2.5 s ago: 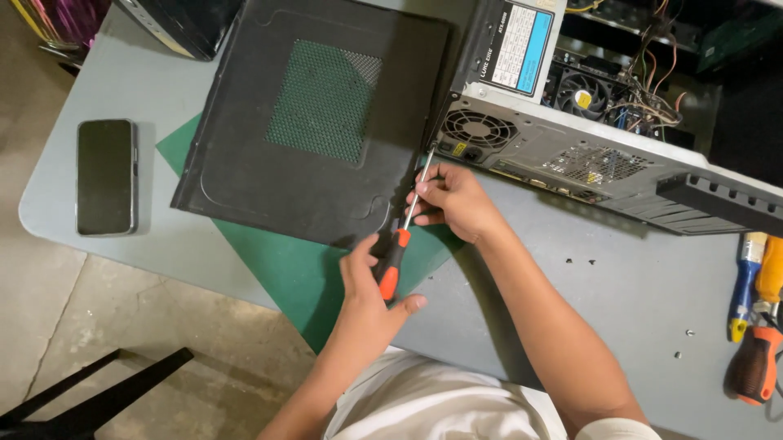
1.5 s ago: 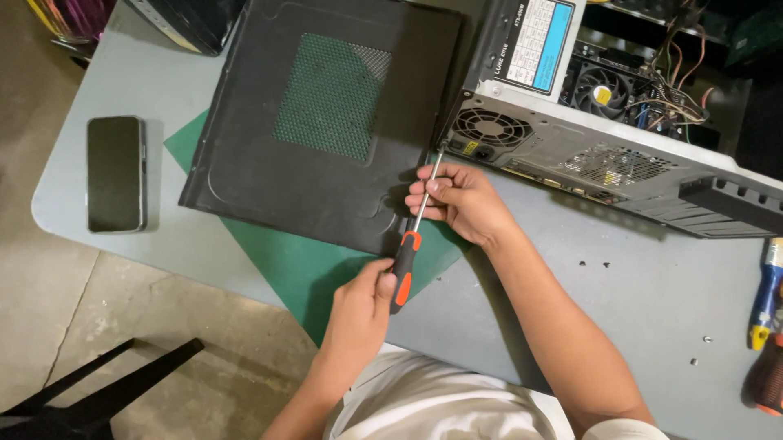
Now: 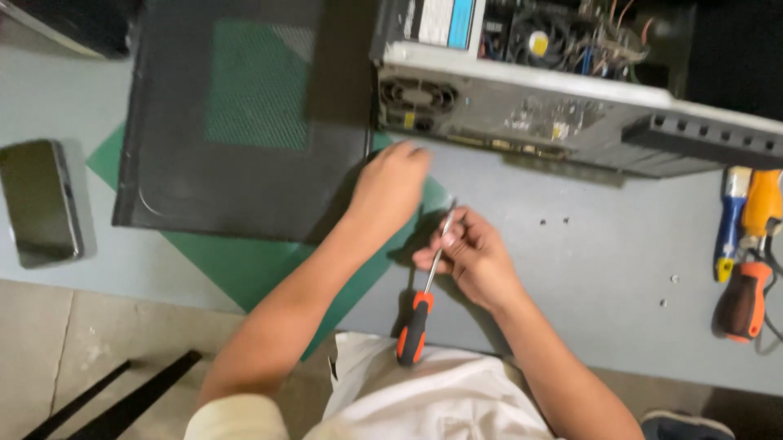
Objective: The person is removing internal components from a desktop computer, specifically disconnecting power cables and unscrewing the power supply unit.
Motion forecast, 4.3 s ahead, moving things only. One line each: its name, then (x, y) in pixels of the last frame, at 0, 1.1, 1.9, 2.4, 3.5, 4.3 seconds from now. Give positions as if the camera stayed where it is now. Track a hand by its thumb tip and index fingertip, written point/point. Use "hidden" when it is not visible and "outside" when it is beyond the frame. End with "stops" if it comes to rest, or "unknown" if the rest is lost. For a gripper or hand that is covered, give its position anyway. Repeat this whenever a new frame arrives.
orange and black screwdriver: (425, 297) (420, 250) (416, 236) (412, 234) (427, 236) (427, 236)
left hand: (412, 167)/(419, 168) (423, 301)/(411, 308) (421, 284)/(407, 289) (419, 303)/(394, 276) (417, 289)/(424, 249) (436, 309)/(419, 256)
right hand: (445, 233)/(443, 227) (428, 181)/(423, 174) (429, 169)/(426, 164) (429, 167)/(427, 164) (434, 180)/(420, 171) (427, 186)/(436, 179)

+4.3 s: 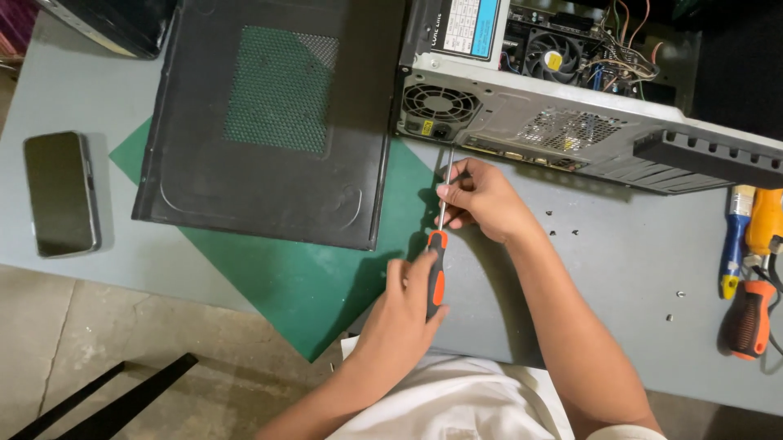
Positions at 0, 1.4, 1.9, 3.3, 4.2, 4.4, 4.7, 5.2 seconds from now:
left hand: (445, 309)/(431, 256) (450, 316)/(445, 269) (445, 312)/(442, 266) stops

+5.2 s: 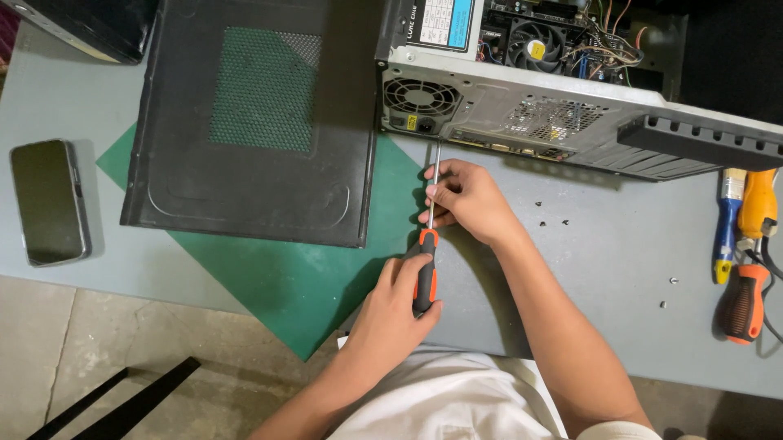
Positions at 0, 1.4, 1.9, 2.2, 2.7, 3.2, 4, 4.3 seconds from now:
orange and black screwdriver: (428, 236) (418, 238) (411, 235) (408, 232) (499, 276) (622, 282) (658, 262) (641, 243)
small dark screw: hidden (439, 139) (439, 139) (446, 141) (439, 164) (511, 171) hidden hidden
left hand: (436, 306)/(428, 261) (431, 303)/(408, 254) (439, 300)/(408, 264) (419, 269)/(427, 268) (435, 203)/(439, 189) (495, 187)/(508, 186) (551, 222)/(567, 203) (559, 233)/(567, 227)
right hand: (429, 187)/(427, 182) (420, 177)/(439, 175) (418, 190)/(427, 190) (426, 191)/(417, 183) (512, 241)/(510, 232) (615, 257)/(617, 247) (598, 249)/(604, 240) (606, 257)/(602, 251)

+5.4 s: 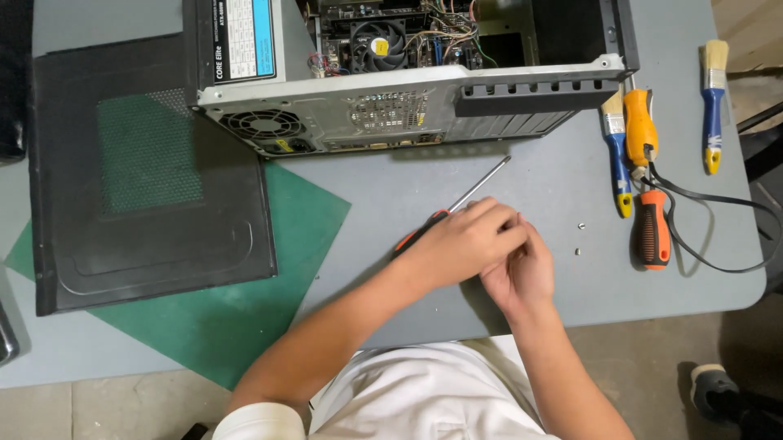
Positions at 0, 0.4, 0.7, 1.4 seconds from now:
left hand: (506, 227)/(518, 233) (483, 237)/(496, 224) (433, 227)/(439, 215) (431, 246)/(428, 226)
right hand: (517, 214)/(494, 207) (561, 224)/(553, 219) (610, 219)/(594, 214) (636, 203)/(600, 225)

